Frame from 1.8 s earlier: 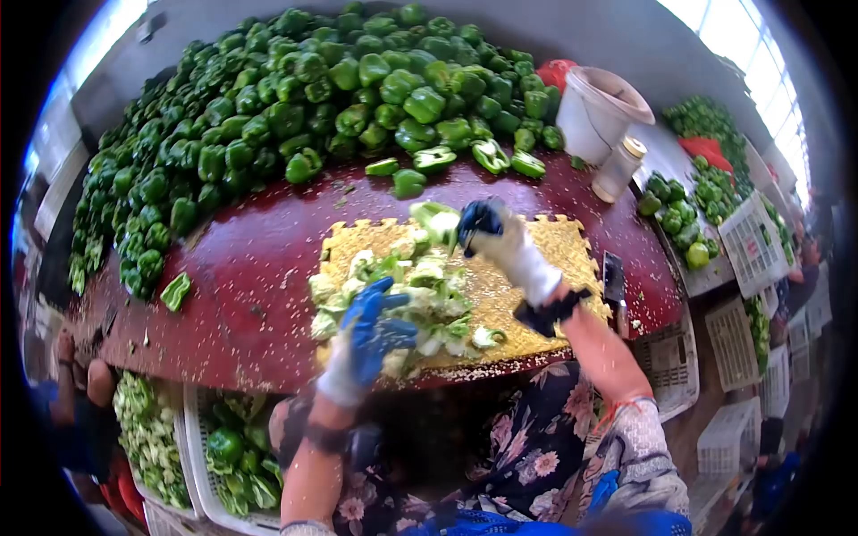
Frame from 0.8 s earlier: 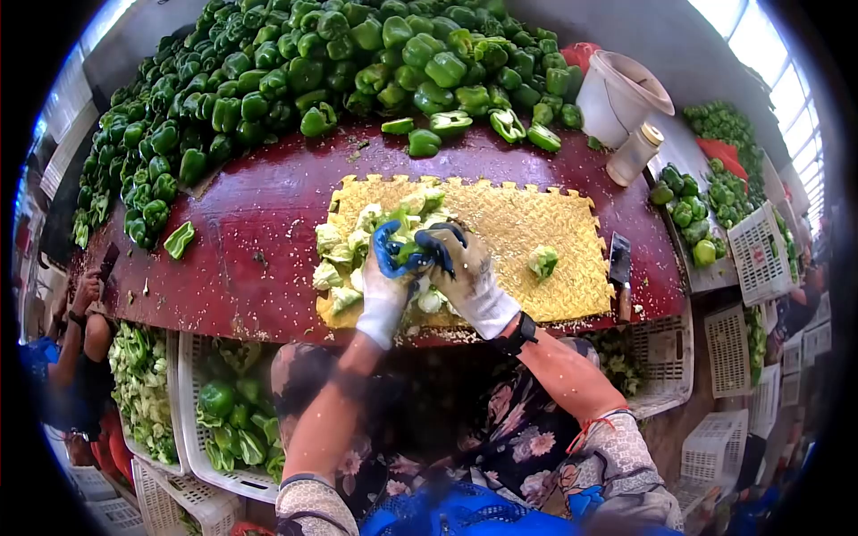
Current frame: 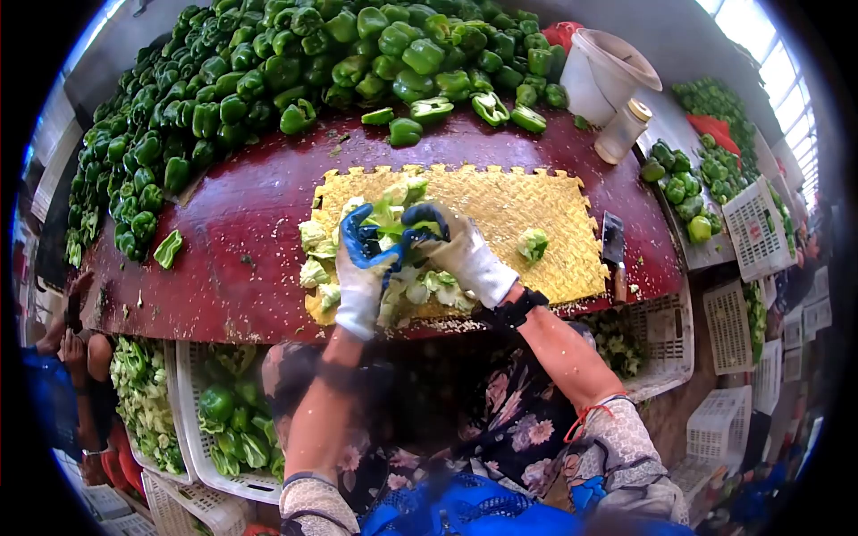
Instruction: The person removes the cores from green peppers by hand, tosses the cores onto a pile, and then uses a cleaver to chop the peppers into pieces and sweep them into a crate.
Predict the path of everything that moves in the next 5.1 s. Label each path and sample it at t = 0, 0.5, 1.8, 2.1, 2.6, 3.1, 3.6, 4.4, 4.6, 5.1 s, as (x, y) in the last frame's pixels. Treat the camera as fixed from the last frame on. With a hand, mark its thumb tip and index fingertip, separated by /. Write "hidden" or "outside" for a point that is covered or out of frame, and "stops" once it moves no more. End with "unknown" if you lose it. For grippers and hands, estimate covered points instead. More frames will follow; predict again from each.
green pepper piece: (387, 218) (489, 193) hidden hidden hidden hidden hidden hidden hidden hidden
large heap of pepper cores: (416, 261) (416, 261) (542, 283) (595, 328) hidden hidden hidden hidden hidden hidden
small bunch of pepper cores: (319, 259) (319, 259) (319, 259) (319, 259) (316, 245) (501, 257) hidden hidden hidden hidden
green pepper half: (430, 109) (430, 109) (430, 109) (430, 109) (430, 109) (430, 109) (425, 111) (424, 131) (393, 128) (443, 203)
green pepper half: (491, 109) (491, 109) (491, 109) (491, 109) (491, 109) (491, 109) (491, 109) (462, 112) (424, 105) (389, 116)
green pepper half: (528, 119) (528, 119) (528, 119) (528, 119) (528, 119) (528, 119) (528, 119) (487, 122) (435, 134) (510, 184)
left hand: (399, 244)/(369, 203) (412, 237)/(387, 199) (521, 298)/(512, 240) (584, 323)/(609, 282) (395, 204)/(381, 184) (493, 234)/(484, 199) (417, 239)/(405, 200) stops
right hand: (410, 238)/(418, 201) (503, 188)/(499, 172) (534, 236)/(529, 216) (615, 320)/(624, 291) (645, 266)/(656, 247) (523, 214)/(534, 180) (422, 115)/(433, 92) (477, 118)/(483, 105) (430, 137)/(433, 122) (378, 120)/(386, 100)

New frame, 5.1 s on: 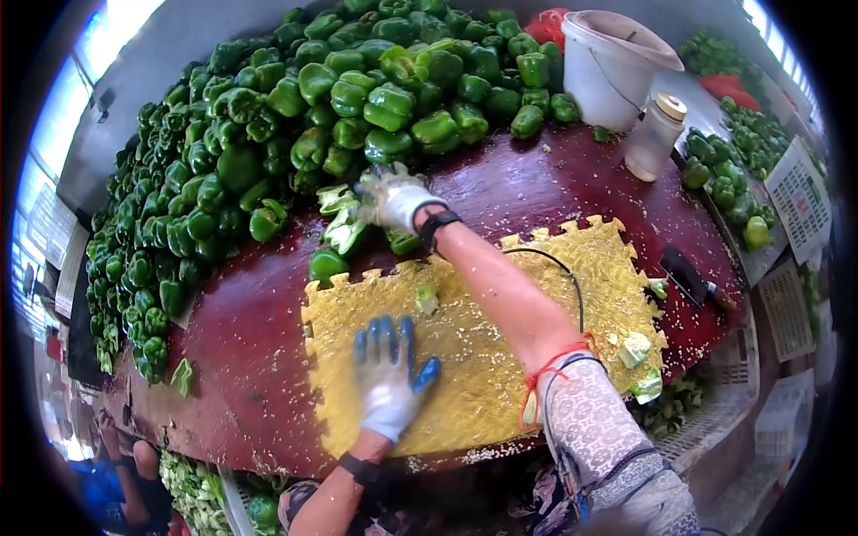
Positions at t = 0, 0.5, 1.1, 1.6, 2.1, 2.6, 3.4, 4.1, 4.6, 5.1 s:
small green pepper half: (332, 198) (332, 198) (346, 222) (405, 254) (378, 209) (352, 196) (361, 361) (361, 396) (366, 408) (421, 346)
green pepper half: (365, 201) (461, 340) (483, 383) stops
green pepper half: (327, 265) (327, 265) hidden hidden (467, 226) (469, 243) (473, 277) stops
left hand: (431, 359)/(406, 316) (431, 362)/(403, 323) (430, 359)/(401, 316) (430, 357)/(401, 316) (431, 356)/(405, 315) (431, 358)/(403, 314) (342, 372)/(375, 356) (358, 394)/(371, 396) (368, 397)/(367, 388) (373, 427)/(326, 358)
right hand: (351, 211)/(357, 179) (368, 304)/(381, 266) (331, 226)/(339, 192) (408, 265)/(412, 219) (475, 266)/(466, 241) (355, 208)/(349, 169) (371, 410)/(351, 364) (380, 419)/(349, 386) (379, 420)/(350, 393) (418, 327)/(421, 308)

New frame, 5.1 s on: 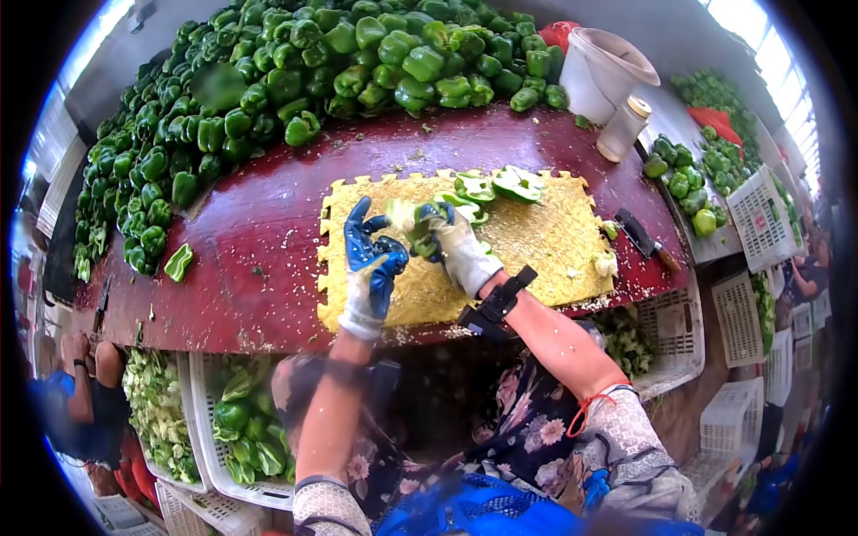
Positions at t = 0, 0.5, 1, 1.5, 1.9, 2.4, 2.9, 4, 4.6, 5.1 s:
small green pepper half: (424, 230) (428, 213) (271, 247) (179, 397) hidden hidden hidden hidden hidden hidden
green pepper half: (463, 210) (463, 210) (463, 210) (431, 236) (394, 222) (397, 243) (421, 225) (393, 186) hidden hidden
green pepper half: (466, 271) (466, 271) (466, 271) (466, 271) (466, 271) (466, 271) (466, 271) (466, 271) (453, 277) (422, 271)
left hand: (400, 245)/(368, 198) (371, 242)/(370, 234) (263, 255)/(281, 224) (388, 240)/(396, 239) (363, 229)/(380, 218) (387, 244)/(384, 228) (418, 260)/(380, 212) (415, 254)/(406, 238) (448, 275)/(438, 256) (418, 259)/(425, 250)
right hand: (427, 208)/(429, 199) (440, 205)/(443, 182) (485, 200)/(492, 174) (436, 227)/(435, 217) (400, 245)/(405, 209) (394, 261)/(390, 216) (425, 217)/(422, 200) (398, 197)/(410, 155) (456, 259)/(461, 247) (420, 261)/(421, 222)

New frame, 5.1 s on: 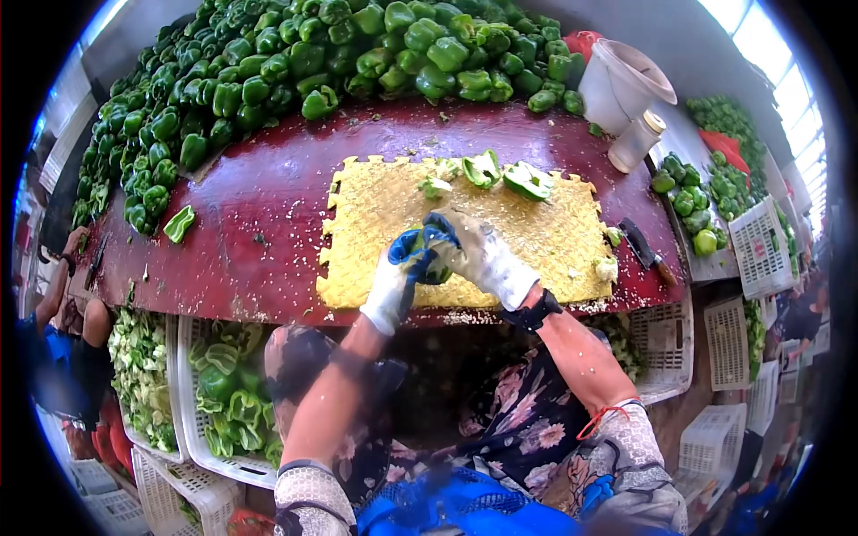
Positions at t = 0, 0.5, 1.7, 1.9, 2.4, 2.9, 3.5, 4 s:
green pepper half: (432, 255) (424, 231) (483, 175) (411, 220) (180, 310) hidden hidden hidden
green pepper half: (527, 181) (527, 181) (527, 181) (527, 181) (520, 178) (438, 237) (412, 233) (442, 221)
left hand: (430, 241)/(437, 233) (417, 235)/(420, 236) (407, 229)/(380, 192) (398, 230)/(401, 206) (241, 258)/(262, 230) (427, 235)/(425, 229) (405, 233)/(405, 217) (407, 238)/(400, 203)
right hand: (432, 243)/(436, 204) (421, 243)/(429, 200) (495, 177)/(510, 155) (427, 232)/(423, 187) (515, 198)/(531, 162) (445, 248)/(423, 207) (413, 255)/(425, 204) (441, 221)/(451, 195)

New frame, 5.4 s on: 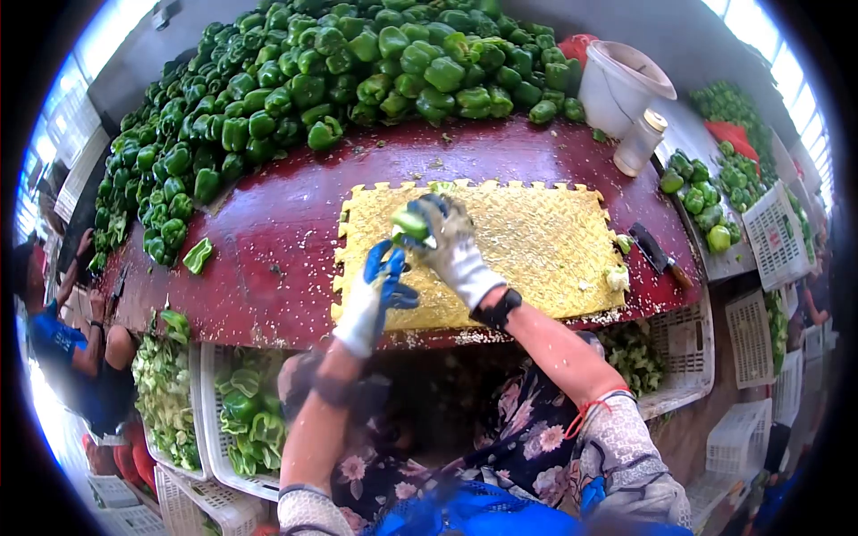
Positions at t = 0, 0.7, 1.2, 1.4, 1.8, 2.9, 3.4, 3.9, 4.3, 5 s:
green pepper half: (174, 323) (174, 323) (174, 323) (174, 323) (174, 323) (174, 323) (174, 323) (189, 344) hidden hidden
green pepper half: (412, 225) (407, 252) (392, 260) (400, 264) (423, 260) (208, 312) hidden hidden hidden hidden
handful of pepper cores: (429, 230) (429, 230) (429, 230) (429, 230) (429, 230) (429, 230) (381, 249) (375, 241) (374, 236) (370, 263)
left hand: (395, 253)/(398, 243) (405, 251)/(409, 238) (395, 256)/(389, 240) (408, 256)/(388, 228) (411, 268)/(391, 216) (200, 318)/(201, 305) (183, 354)/(156, 350) (185, 348)/(182, 343) (210, 255)/(188, 232) (224, 448)/(191, 445)
right hand: (416, 243)/(419, 199) (423, 245)/(425, 219) (410, 273)/(405, 246) (404, 272)/(405, 234) (423, 248)/(409, 237) (419, 216)/(436, 178) (418, 254)/(409, 218) (421, 253)/(414, 220) stops

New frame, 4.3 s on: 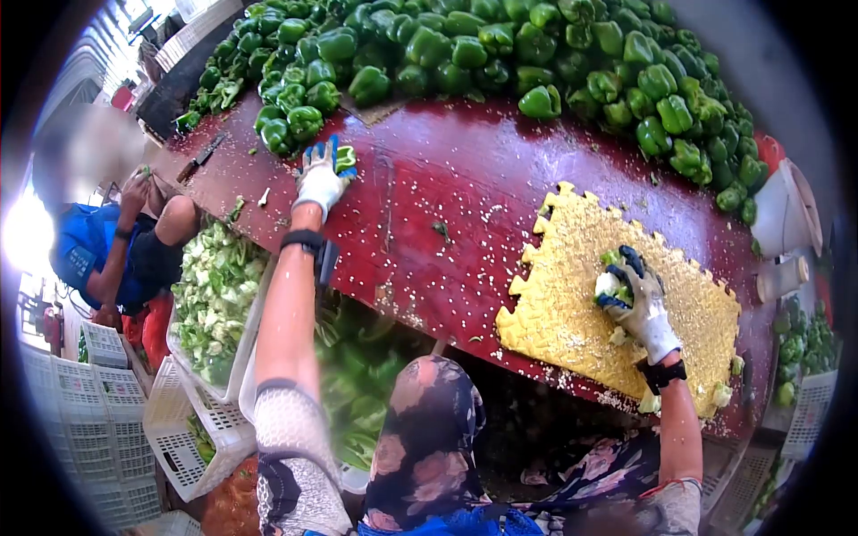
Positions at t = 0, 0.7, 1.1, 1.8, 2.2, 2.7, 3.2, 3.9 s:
handful of pepper cores: (611, 281) (601, 310) (612, 319) (603, 320) (603, 307) stops
left hand: (349, 171)/(331, 133) (276, 390)/(236, 375) (301, 430)/(291, 424) (290, 462)/(281, 450) (342, 421)/(291, 386) (362, 341)/(349, 320) (435, 361)/(415, 332) (340, 363)/(326, 337)

